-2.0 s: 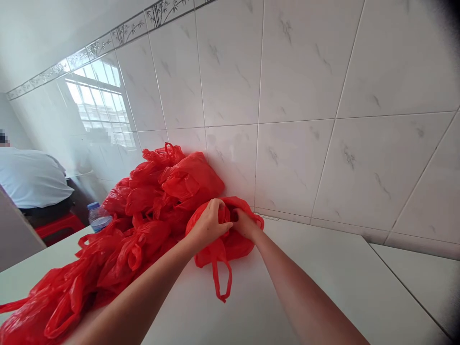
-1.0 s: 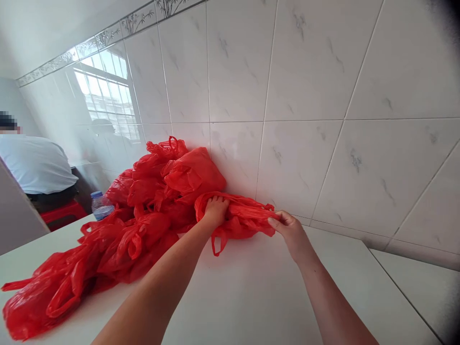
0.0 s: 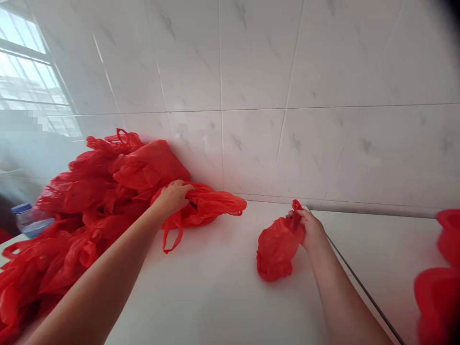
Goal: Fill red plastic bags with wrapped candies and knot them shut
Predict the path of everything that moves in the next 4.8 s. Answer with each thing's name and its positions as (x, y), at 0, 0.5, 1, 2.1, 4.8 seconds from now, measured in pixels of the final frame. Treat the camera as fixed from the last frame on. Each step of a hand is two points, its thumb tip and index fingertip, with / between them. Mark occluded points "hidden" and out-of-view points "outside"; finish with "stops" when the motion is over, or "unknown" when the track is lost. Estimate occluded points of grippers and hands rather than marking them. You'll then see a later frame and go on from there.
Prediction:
red plastic bag: (277, 248) (271, 257) (272, 247) (279, 239) (261, 250)
left hand: (188, 198)/(194, 190) (276, 249)/(267, 229) (249, 238)/(248, 239) (254, 239)/(242, 224) unknown
right hand: (295, 209)/(296, 210) (291, 230)/(292, 227) (312, 229)/(310, 230) (302, 238)/(302, 233) (286, 267)/(283, 266)

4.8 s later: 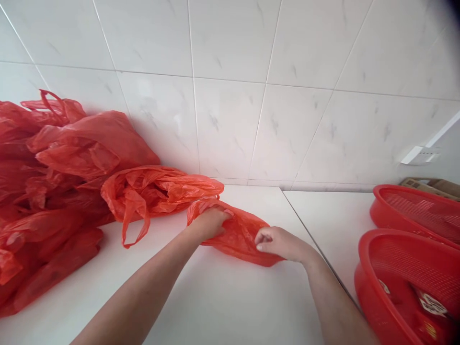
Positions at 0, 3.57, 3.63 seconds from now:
red plastic bag: (237, 233) (243, 243) (243, 245)
handful of red wrapped candies: (429, 305) (356, 215) (321, 215)
right hand: (260, 245)/(258, 245) (344, 220)/(334, 207) (316, 225)/(303, 210)

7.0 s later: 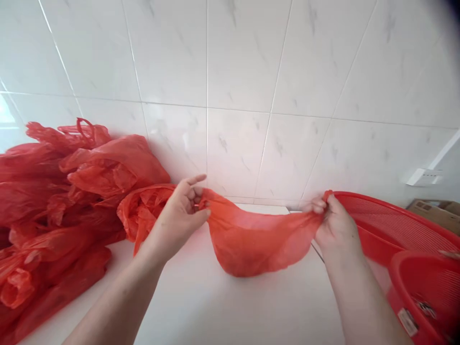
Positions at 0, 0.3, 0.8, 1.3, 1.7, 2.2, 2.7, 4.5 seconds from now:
red plastic bag: (255, 241) (265, 249) (263, 259) (259, 255) (260, 259) (261, 257) (263, 255) (32, 250)
left hand: (211, 208)/(206, 179) (242, 197)/(255, 182) (262, 232)/(268, 217) (248, 219)/(246, 224) (251, 227)/(249, 230) (246, 238)/(249, 241) (239, 262)/(243, 272) (25, 245)/(19, 216)
right hand: (322, 190)/(325, 199) (288, 211)/(279, 193) (256, 215)/(262, 223) (266, 221)/(252, 225) (264, 221)/(252, 216) (264, 214)/(259, 208) (276, 215)/(275, 205) unknown

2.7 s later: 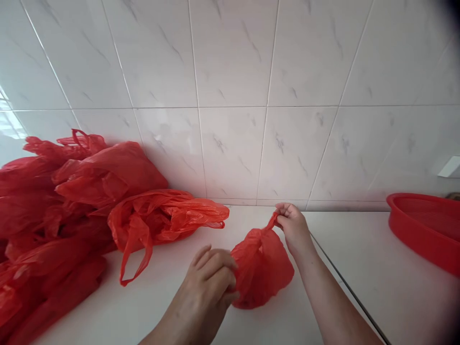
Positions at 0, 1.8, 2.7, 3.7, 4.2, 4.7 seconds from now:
red plastic bag: (261, 268) (16, 268) (38, 267) stops
red plastic bag: hidden hidden (141, 164) (258, 272) (260, 255) (248, 277)
left hand: (228, 281)/(231, 295) (4, 265)/outside (137, 165)/(143, 165) (237, 288)/(240, 296) (232, 266)/(227, 243) (259, 302)/(263, 265)

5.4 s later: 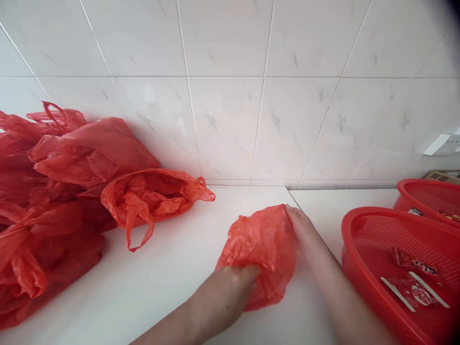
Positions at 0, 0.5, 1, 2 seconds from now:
red plastic bag: (260, 254) (238, 235) (233, 244) (248, 245)
left hand: (245, 291)/(253, 296) (230, 249)/(229, 235) (206, 232)/(208, 232) (232, 269)/(237, 248)
right hand: (285, 205)/(285, 211) (243, 248)/(239, 249) unknown

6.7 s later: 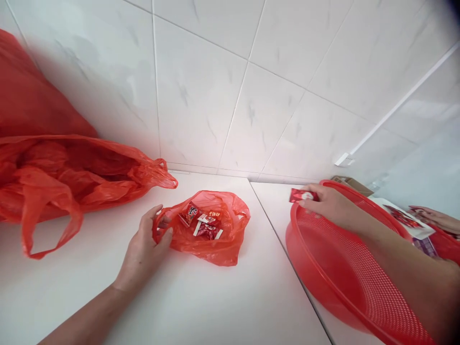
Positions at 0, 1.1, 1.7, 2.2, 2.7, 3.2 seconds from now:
red plastic bag: (206, 227) (207, 229) (204, 230) (197, 194) (198, 198) (212, 206)
small red and white wrapped candy: (302, 196) (189, 238) hidden hidden hidden hidden
left hand: (171, 228)/(160, 207) (171, 229)/(161, 206) (159, 222)/(156, 204) (139, 122)/(137, 108) (124, 169)/(146, 147) (118, 169)/(135, 165)
right hand: (300, 202)/(300, 204) (287, 227)/(285, 223) (243, 221)/(240, 218) (262, 175)/(258, 171) (261, 176)/(252, 171) (281, 173)/(272, 173)

